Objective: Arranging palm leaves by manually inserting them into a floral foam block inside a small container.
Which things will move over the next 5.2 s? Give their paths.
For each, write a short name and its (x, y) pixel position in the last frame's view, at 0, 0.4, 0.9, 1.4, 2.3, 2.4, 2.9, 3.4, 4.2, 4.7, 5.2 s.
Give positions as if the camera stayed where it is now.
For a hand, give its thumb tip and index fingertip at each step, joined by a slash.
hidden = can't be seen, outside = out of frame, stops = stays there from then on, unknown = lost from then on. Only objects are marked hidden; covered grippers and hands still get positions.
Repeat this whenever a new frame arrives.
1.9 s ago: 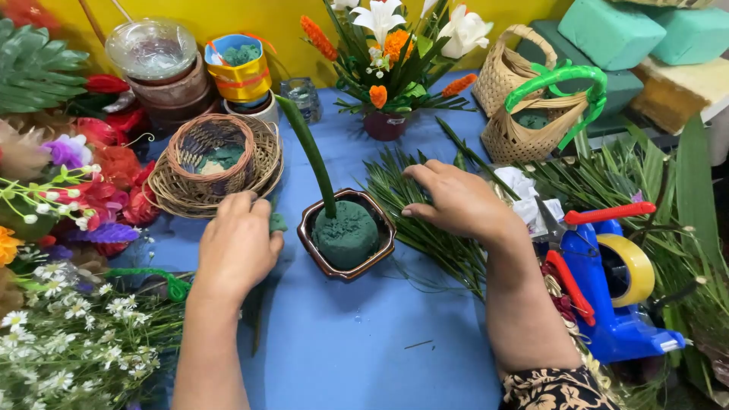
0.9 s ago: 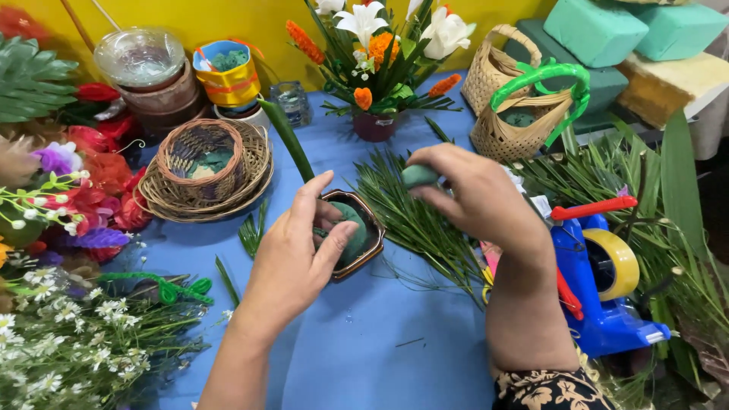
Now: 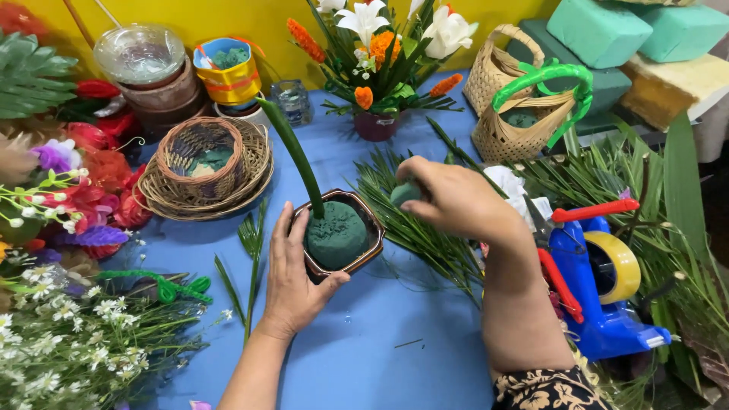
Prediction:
small green foam piece: (407, 195) (372, 224) (375, 220) (372, 213) (376, 228) (376, 225) (373, 229) (373, 228) (371, 232) stops
left hand: (351, 278)/(304, 211) (356, 276)/(316, 220) (338, 255)/(312, 220) stops
right hand: (407, 206)/(404, 180) (369, 238)/(375, 217) (368, 238)/(379, 214) (373, 229)/(377, 212) (385, 236)/(377, 223) (386, 238)/(375, 217) (381, 240)/(372, 217) (373, 236)/(372, 217) (371, 244)/(374, 225) (376, 236)/(382, 227) (373, 235)/(378, 232)

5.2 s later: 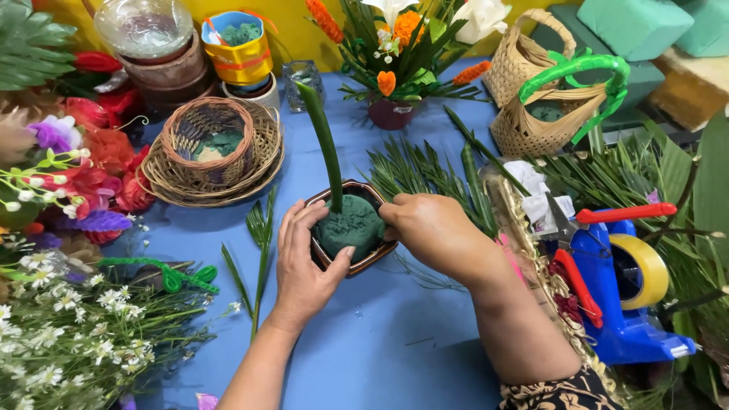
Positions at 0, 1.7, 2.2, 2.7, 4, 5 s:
bunch of narrow palm leaves: (424, 180) (424, 180) (424, 180) (424, 180) (436, 198) (440, 196)
right hand: (388, 229)/(394, 226) (384, 235)/(392, 227) outside (725, 229)/outside (453, 188)/(448, 165) (335, 192)/(331, 176)

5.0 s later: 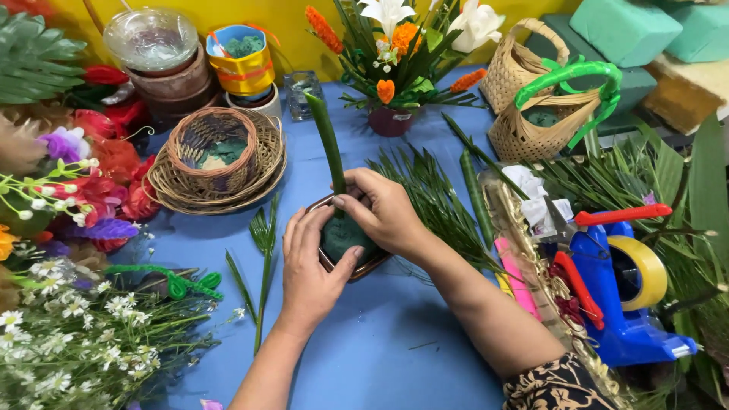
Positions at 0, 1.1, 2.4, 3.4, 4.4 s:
thick green stalk: (329, 142) (365, 121) (353, 150) (340, 178) (348, 178)
right hand: (335, 198)/(331, 182) (354, 186)/(357, 177) (347, 211)/(361, 205) (342, 226)/(359, 220) (340, 221)/(355, 219)

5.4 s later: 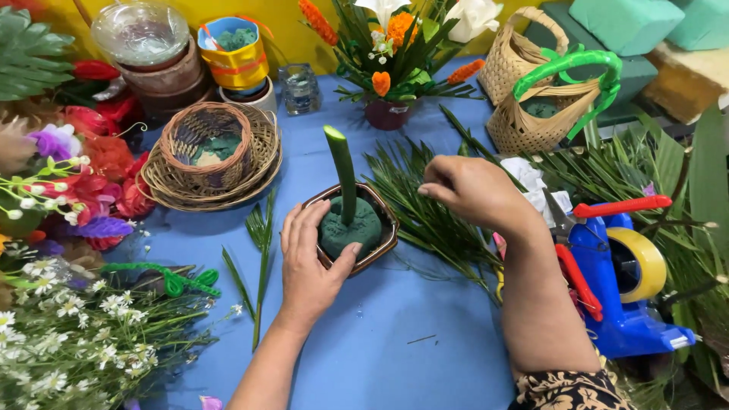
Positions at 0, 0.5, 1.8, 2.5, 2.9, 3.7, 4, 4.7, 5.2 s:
bunch of narrow palm leaves: (425, 211) (428, 210) (417, 209) (433, 207) (433, 207) (427, 222) (426, 223) (423, 180) (423, 180)
left hand: (359, 246)/(327, 205) (357, 245)/(326, 205) (352, 245)/(325, 207) (358, 250)/(327, 206) (361, 265)/(319, 200) (358, 279)/(322, 199) (321, 243)/(316, 201) (314, 238)/(318, 201) (297, 234)/(307, 198)
right hand: (425, 188)/(433, 182) (435, 192)/(446, 194) (417, 203)/(414, 164) (459, 159)/(477, 159) (466, 169)/(473, 163) (417, 204)/(427, 200) (412, 204)/(416, 195) (399, 216)/(396, 216) (388, 222)/(382, 222)

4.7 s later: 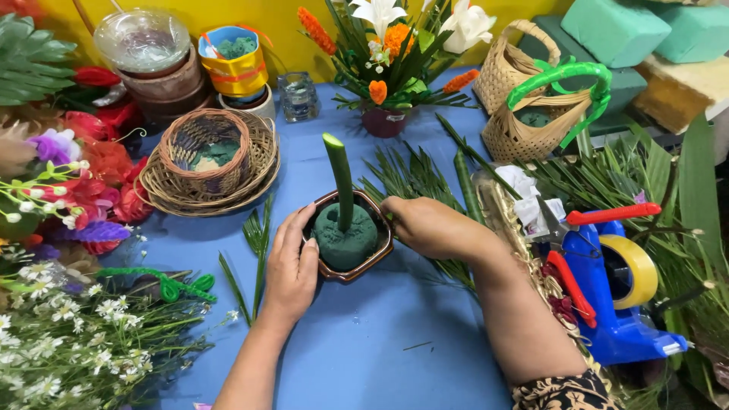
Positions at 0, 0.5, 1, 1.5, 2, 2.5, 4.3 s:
bunch of narrow palm leaves: (419, 184) (419, 184) (418, 216) (408, 218) (418, 216) (410, 214) (410, 214)
palm leaf sprig: hidden hidden hidden hidden (420, 175) (449, 147) hidden
left hand: (311, 244)/(315, 206) (294, 240)/(304, 204) (294, 238)/(303, 203) (295, 237)/(304, 203) (295, 237)/(303, 202) (296, 237)/(304, 202) (297, 243)/(301, 209)
right hand: (395, 222)/(392, 222) (384, 228)/(378, 228) (418, 197)/(429, 195) (407, 211)/(419, 201) (425, 168)/(440, 178) (454, 139)/(453, 153) (413, 387)/(371, 386)

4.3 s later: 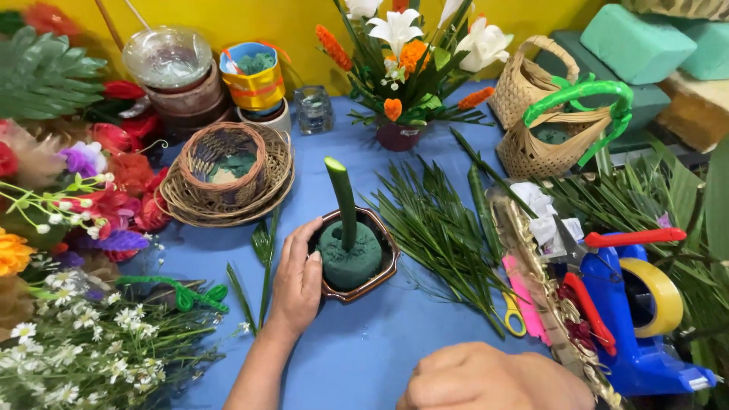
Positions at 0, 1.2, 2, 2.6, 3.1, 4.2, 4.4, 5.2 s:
bunch of narrow palm leaves: (439, 230) (439, 230) (439, 230) (439, 230) (439, 230) (439, 230) (439, 230) (436, 258)
potted white and orange flower arrangement: (400, 90) (400, 90) (407, 82) (416, 84) (408, 92) (395, 95) stops
left hand: (312, 256)/(318, 222) (357, 290)/(321, 219) (358, 291)/(324, 222) (357, 290)/(324, 221) (356, 289)/(324, 221) (360, 290)/(323, 219) (360, 291)/(323, 219) (362, 299)/(325, 216)
right hand: outside (404, 195)/(411, 190) (387, 138)/(423, 119) (395, 138)/(421, 117) (391, 147)/(398, 126) (436, 140)/(429, 144) (397, 186)/(395, 185) (397, 205)/(393, 186)

